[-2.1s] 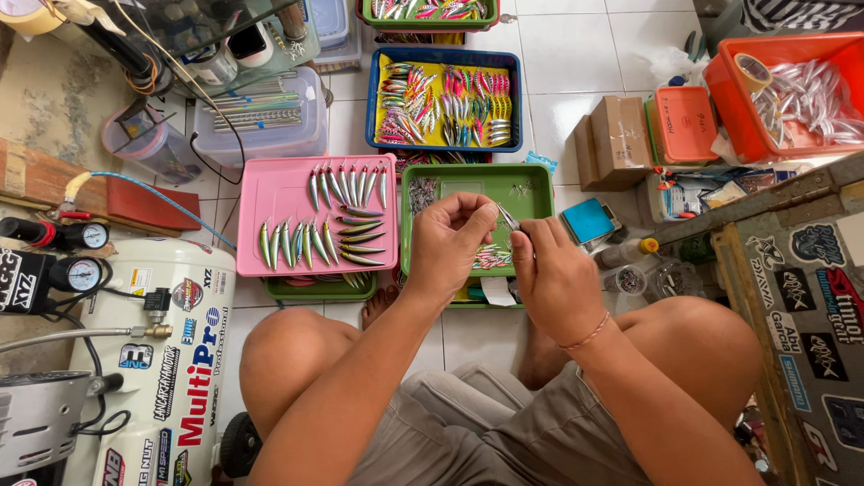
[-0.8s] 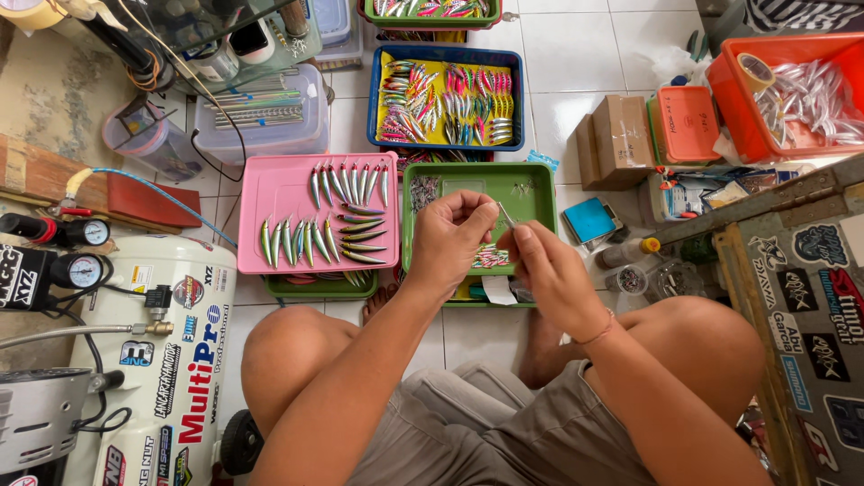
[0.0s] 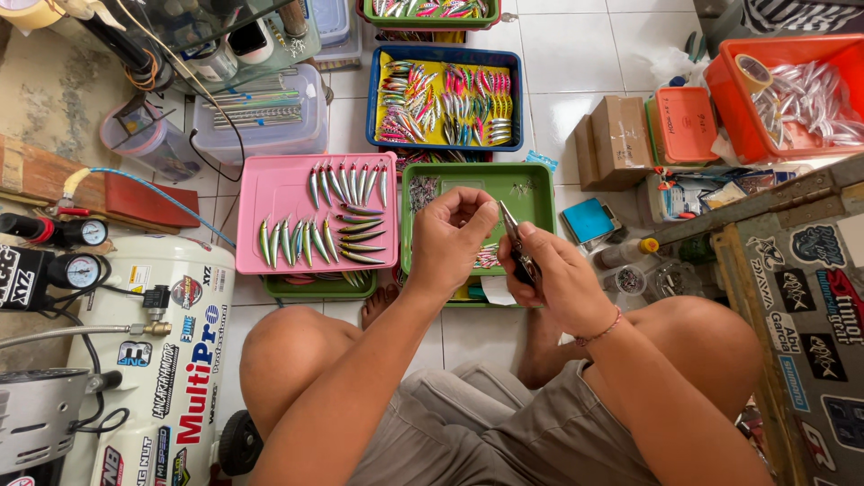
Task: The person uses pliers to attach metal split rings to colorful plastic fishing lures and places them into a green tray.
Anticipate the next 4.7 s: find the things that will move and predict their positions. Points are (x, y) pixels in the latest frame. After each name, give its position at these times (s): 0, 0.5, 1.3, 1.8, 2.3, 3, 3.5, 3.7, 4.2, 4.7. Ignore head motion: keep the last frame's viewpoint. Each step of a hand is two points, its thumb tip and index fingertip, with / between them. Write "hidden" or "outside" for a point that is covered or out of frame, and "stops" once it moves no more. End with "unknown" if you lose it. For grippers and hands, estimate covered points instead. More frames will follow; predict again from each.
black-handled split ring pliers: (518, 243) (542, 225) (542, 218) (545, 203) (505, 229) (465, 204) (459, 193) (466, 148) (499, 207) (525, 246)
small metal split ring: (498, 203) (515, 213) hidden hidden hidden hidden hidden hidden hidden hidden
left hand: (493, 206)/(494, 205) (514, 210)/(518, 203) (401, 163)/(418, 171) (391, 161)/(409, 166) (393, 163)/(407, 168) (363, 151)/(387, 155) (364, 152)/(387, 157) (376, 153)/(388, 153) (480, 209)/(480, 204) (471, 189)/(472, 180)
right hand: (527, 224)/(505, 252) (513, 223)/(514, 215) (530, 201)/(532, 219) (530, 197)/(533, 203) (495, 234)/(497, 233) (469, 205)/(463, 204) (468, 191)/(467, 199) (453, 149)/(462, 152) (485, 211)/(487, 192) (528, 204)/(489, 254)

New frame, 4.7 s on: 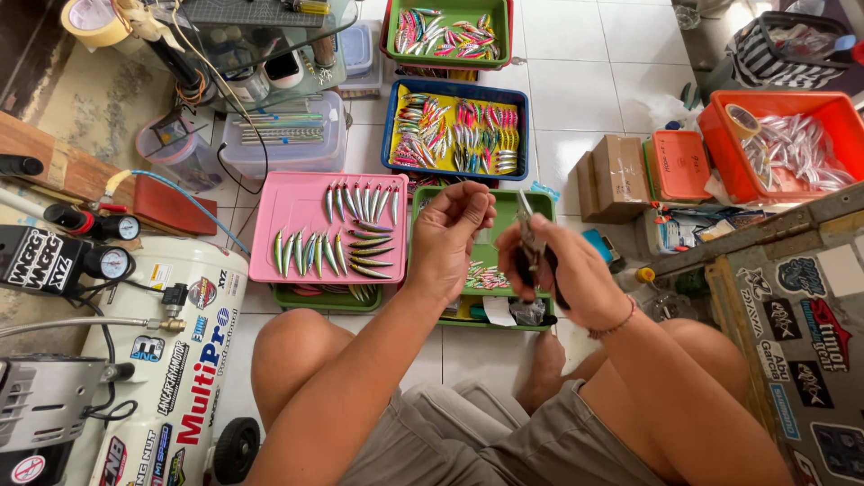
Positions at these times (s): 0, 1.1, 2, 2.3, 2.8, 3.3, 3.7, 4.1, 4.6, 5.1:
black-handled split ring pliers: (531, 246) (526, 248) (523, 247) (526, 245) (520, 246) (520, 248) (523, 248) (520, 251) (524, 251) (531, 215)
small metal split ring: (487, 196) (510, 201) (505, 201) (508, 199) (503, 201) (505, 203) (507, 203) (506, 202) (502, 199) hidden
left hand: (484, 198)/(484, 191) (504, 204)/(502, 198) (500, 204)/(501, 194) (502, 203)/(504, 192) (496, 201)/(499, 194) (493, 201)/(494, 195) (500, 204)/(499, 196) (502, 205)/(504, 199) (495, 200)/(497, 196) (395, 160)/(406, 172)
right hand: (534, 209)/(498, 253) (529, 224)/(496, 259) (530, 221)/(500, 260) (531, 221)/(503, 260) (523, 222)/(496, 262) (524, 225)/(494, 266) (527, 223)/(502, 264) (521, 225)/(491, 265) (522, 218)/(505, 262) (517, 218)/(518, 216)

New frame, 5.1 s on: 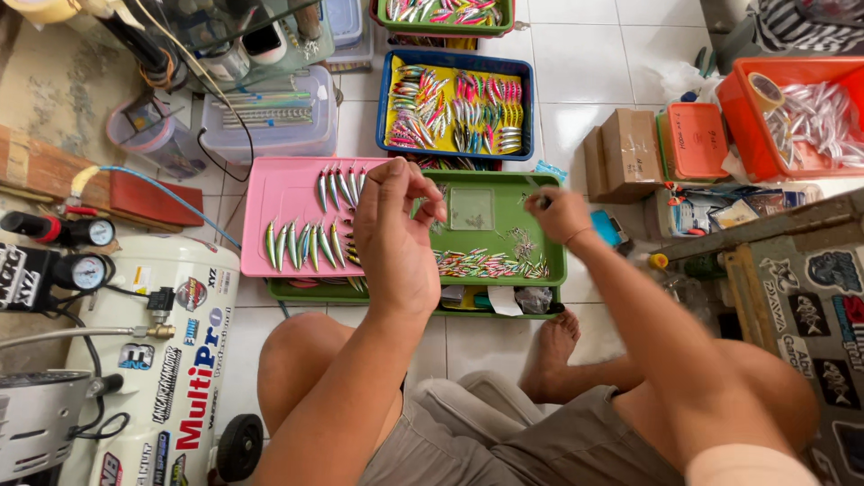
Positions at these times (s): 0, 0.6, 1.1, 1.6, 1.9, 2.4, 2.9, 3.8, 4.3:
black-handled split ring pliers: (543, 203) (506, 233) (524, 196) (595, 194) (614, 227) (617, 235) (610, 236) (600, 240) (591, 241)
small metal split ring: hidden hidden hidden hidden hidden (573, 241) (570, 240) (545, 218) (552, 234)
small metal swivel: hidden hidden hidden (539, 213) (562, 232) (576, 243) (571, 243) (552, 233) (553, 237)
left hand: (400, 165)/(414, 179) (402, 161)/(412, 172) (421, 167)/(432, 175) (545, 227)/(537, 187) (564, 246)/(570, 231) (578, 246)/(577, 240) (573, 242)/(571, 242) (540, 221)/(551, 218) (547, 234)/(547, 230)
right hand: (527, 207)/(528, 203) (504, 237)/(506, 233) (500, 204)/(505, 201) (551, 218)/(545, 217) (569, 240)/(566, 240) (577, 244)/(574, 241) (573, 246)/(568, 248) (557, 241)/(555, 242) (555, 242)/(553, 243)

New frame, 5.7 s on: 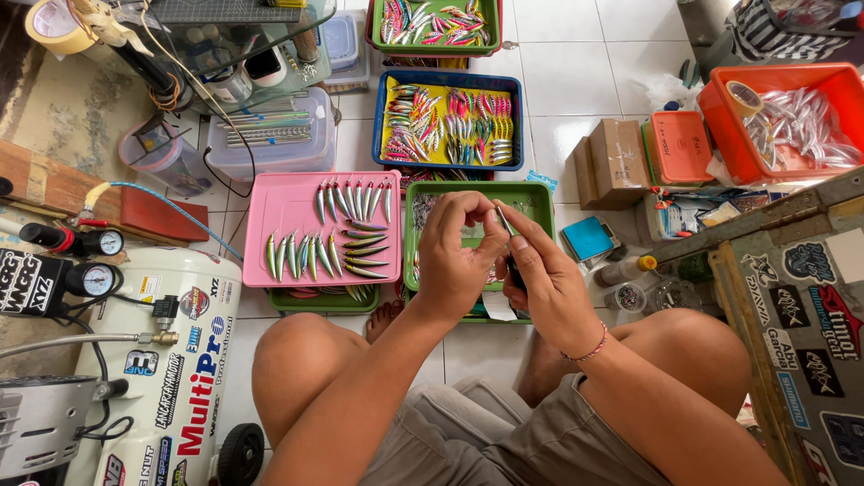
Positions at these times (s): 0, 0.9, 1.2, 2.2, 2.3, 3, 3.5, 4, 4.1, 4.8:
black-handled split ring pliers: (513, 243) (511, 236) (515, 231) (512, 236) (513, 233) (513, 234) (534, 232) (553, 203) (559, 188) (538, 217)
left hand: (489, 212)/(489, 214) (487, 209)/(490, 211) (489, 214)/(492, 216) (490, 214)/(492, 217) (490, 218)/(492, 219) (490, 219)/(491, 220) (498, 213)/(501, 211) (458, 184)/(456, 189) (437, 177)/(438, 187) (381, 164)/(383, 174)
right hand: (521, 241)/(499, 209) (518, 233)/(501, 208) (508, 239)/(523, 241) (517, 230)/(509, 265) (510, 242)/(524, 245) (510, 243)/(518, 251) (504, 229)/(503, 227) (523, 203)/(523, 204) (530, 189)/(532, 190) (523, 214)/(526, 218)

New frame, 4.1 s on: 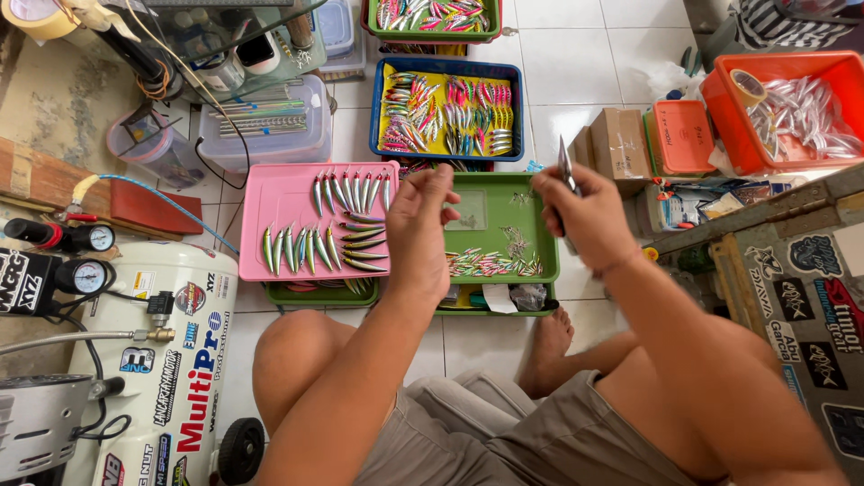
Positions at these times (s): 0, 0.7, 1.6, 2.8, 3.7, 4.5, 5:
black-handled split ring pliers: (568, 180) (540, 207) (465, 211) (462, 194) (533, 230) (518, 249) (520, 248)
small metal split ring: hidden hidden hidden hidden (509, 224) (493, 196) (495, 199)
left hand: (445, 169)/(446, 179) (387, 156)/(389, 167) (372, 158)/(380, 168) (375, 157)/(383, 165) (505, 225)/(505, 216) (490, 198)/(488, 187) (491, 202)/(491, 190)
right hand: (539, 180)/(540, 182) (525, 204)/(528, 208) (463, 213)/(465, 213) (457, 201)/(466, 200) (517, 223)/(516, 213) (519, 224)/(493, 263) (522, 219)/(500, 264)

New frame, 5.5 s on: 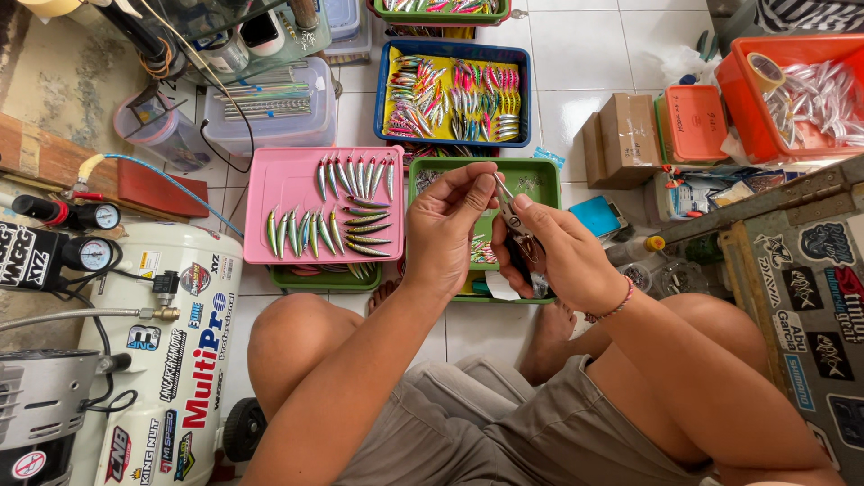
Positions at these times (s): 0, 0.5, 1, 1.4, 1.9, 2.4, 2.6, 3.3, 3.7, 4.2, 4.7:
black-handled split ring pliers: (516, 224) (515, 223) (540, 168) (528, 199) (510, 211) (513, 206) (521, 172) (566, 188) (564, 193) (575, 183) (560, 193)
small metal split ring: (494, 174) (492, 173) hidden hidden hidden hidden hidden (521, 191) (526, 194) (513, 186) (517, 189)
left hand: (490, 178)/(489, 165) (484, 178)/(485, 166) (420, 149)/(426, 145) (382, 133)/(399, 138) (388, 130)/(402, 134) (390, 138)/(402, 143) (401, 140)/(413, 144) (517, 194)/(515, 187) (524, 195)/(520, 189) (508, 185)/(511, 188) (511, 184)/(516, 192)
right hand: (520, 197)/(497, 241) (517, 195)/(499, 241) (514, 174)/(523, 199) (516, 201)/(523, 200) (504, 214)/(509, 212) (503, 211)/(505, 209) (502, 182)/(504, 178) (527, 200)/(529, 190) (529, 205)/(533, 200) (539, 190)/(538, 190) (524, 208)/(524, 205)

